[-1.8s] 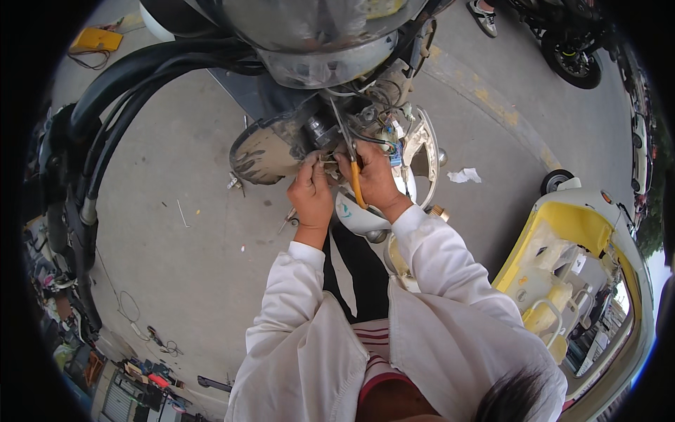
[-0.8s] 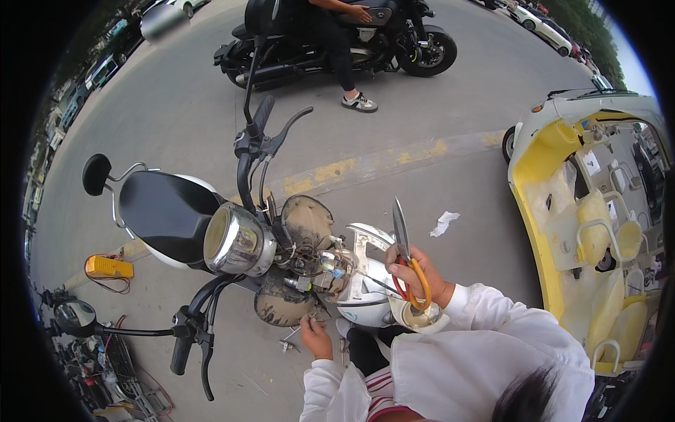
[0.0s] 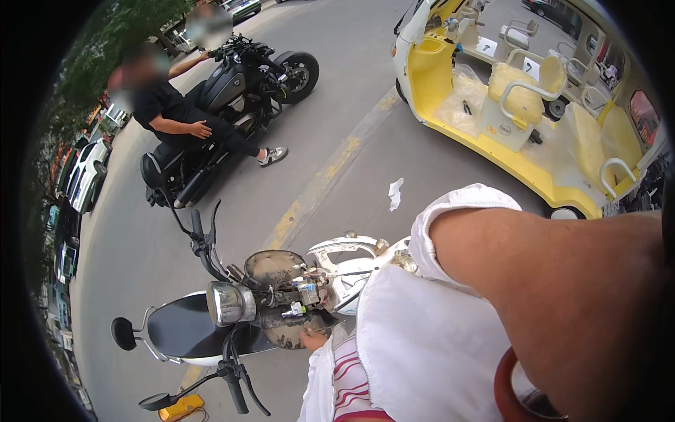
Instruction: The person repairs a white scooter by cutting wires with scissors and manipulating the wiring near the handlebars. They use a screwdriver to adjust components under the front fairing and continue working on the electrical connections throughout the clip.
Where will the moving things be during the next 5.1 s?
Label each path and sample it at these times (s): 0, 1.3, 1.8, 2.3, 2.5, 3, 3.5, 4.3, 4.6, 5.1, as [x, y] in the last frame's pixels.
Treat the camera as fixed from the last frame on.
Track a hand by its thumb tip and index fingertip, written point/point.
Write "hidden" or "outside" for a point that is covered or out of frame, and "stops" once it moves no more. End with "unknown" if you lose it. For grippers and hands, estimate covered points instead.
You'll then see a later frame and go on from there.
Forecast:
orange-handled scissors: hidden [472, 177] [474, 181] [471, 185] [465, 184] [458, 187] [455, 194] [437, 203] stops
left hand: [310, 326]/[308, 325] [318, 323]/[315, 329] [316, 326]/[311, 333] [317, 331]/[311, 337] [317, 332]/[313, 338] [315, 337]/[310, 343] stops
right hand: [600, 310]/[572, 306] [467, 162]/[464, 177] [469, 167]/[467, 181] [466, 168]/[461, 181] [464, 163]/[445, 172] [463, 165]/[438, 174] [447, 186]/[436, 193] [435, 213]/[428, 205] stops

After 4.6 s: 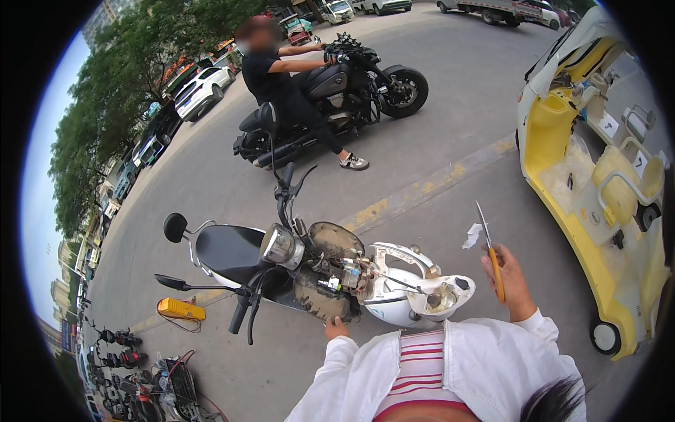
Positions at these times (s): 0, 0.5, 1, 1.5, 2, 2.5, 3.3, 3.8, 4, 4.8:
orange-handled scissors: [491, 251] [491, 252] [489, 256] [484, 258] [484, 260] [489, 260] [491, 261] [480, 265] [478, 266] [436, 258]
right hand: [482, 258]/[483, 250] [482, 263]/[484, 254] [480, 265]/[481, 256] [475, 268]/[477, 258] [476, 269]/[477, 259] [481, 269]/[482, 259] [483, 271]/[484, 262] [473, 274]/[480, 257] [468, 275]/[476, 257] [441, 262]/[442, 246]

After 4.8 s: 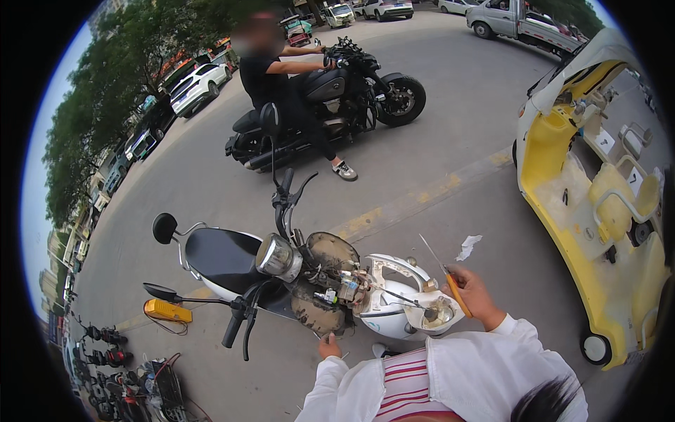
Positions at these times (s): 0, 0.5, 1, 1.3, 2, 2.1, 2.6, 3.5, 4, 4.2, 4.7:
orange-handled scissors: [447, 275] [451, 243] [377, 299] [379, 301] [371, 315] [370, 317] [370, 305] [363, 310] [359, 314] [358, 317] [360, 312]
left hand: [335, 330]/[333, 331] [335, 323]/[334, 326] [329, 317]/[332, 322] [329, 318]/[331, 321] [332, 321]/[331, 321] [335, 321]/[333, 320] [338, 308]/[335, 305] [336, 316]/[334, 312] [335, 313]/[334, 311] [337, 311]/[334, 309] [340, 305]/[339, 305]
right hand: [452, 280]/[453, 263] [441, 250]/[443, 235] [378, 312]/[382, 291] [373, 314]/[378, 294] [369, 321]/[375, 313] [368, 321]/[374, 314] [372, 311]/[369, 299] [369, 317]/[358, 303] [361, 323]/[356, 306] [357, 325]/[356, 311] [357, 317]/[359, 311]

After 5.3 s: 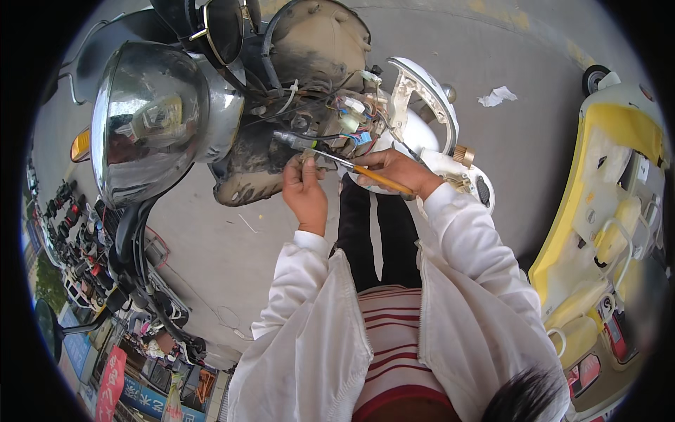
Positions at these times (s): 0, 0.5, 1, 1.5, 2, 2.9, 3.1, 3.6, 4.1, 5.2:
orange-handled scissors: [356, 169] [383, 181] [356, 182] [362, 173] [367, 167] [343, 169] [339, 169] [372, 202] [405, 242] [364, 270]
scooter wire with connector: [307, 155] [312, 151] [315, 146] [317, 153] [321, 149] [324, 143] [325, 144] [340, 141] hidden hidden
left hand: [310, 160]/[307, 155] [313, 156]/[310, 155] [318, 151]/[313, 153] [321, 150]/[318, 153] [323, 146]/[319, 149] [327, 139]/[325, 142] [327, 137]/[325, 141] [341, 138]/[336, 139] [315, 154]/[308, 152] [310, 392]/[308, 384]
right hand: [358, 181]/[352, 168] [383, 192]/[377, 176] [347, 194]/[348, 168] [353, 178]/[349, 153] [359, 175]/[352, 150] [369, 186]/[329, 146] [365, 183]/[329, 151] [389, 223]/[370, 181] [416, 261]/[414, 223] [373, 278]/[365, 267]

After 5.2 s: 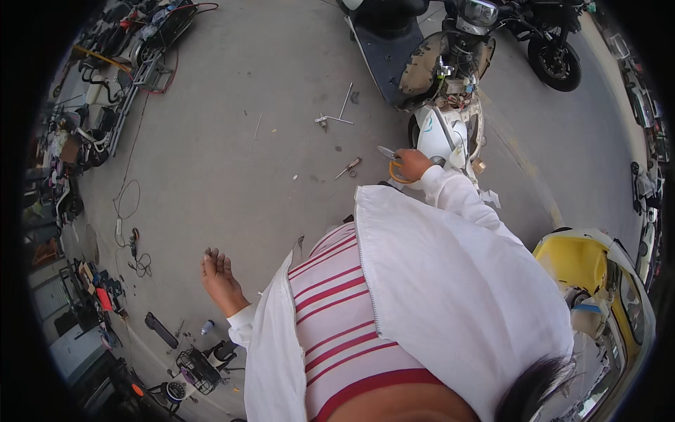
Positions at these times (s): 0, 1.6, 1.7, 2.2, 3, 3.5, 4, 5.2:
small pink screwdriver: hidden hidden hidden [189, 348] [189, 348] [192, 347] [168, 351] [131, 375]

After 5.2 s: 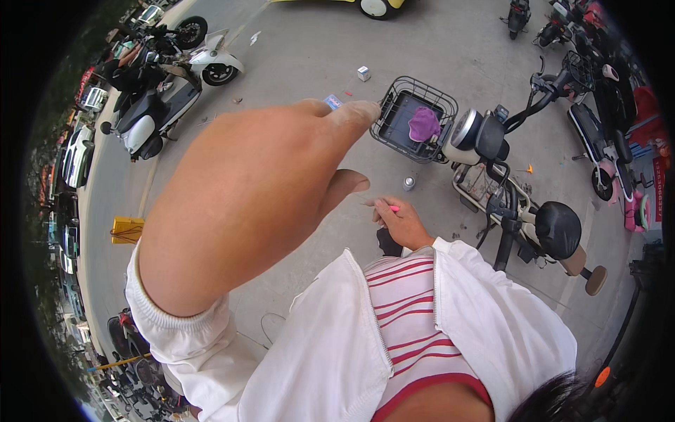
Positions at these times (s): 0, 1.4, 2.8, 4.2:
small pink screwdriver: [389, 207] [209, 36] [163, 38] [157, 66]
left hand: [333, 182]/[359, 113] [161, 67]/[161, 65] [160, 75]/[161, 77] [162, 68]/[161, 70]
right hand: [377, 203]/[368, 208] [213, 32]/[210, 41] [166, 37]/[166, 40] [159, 66]/[161, 65]

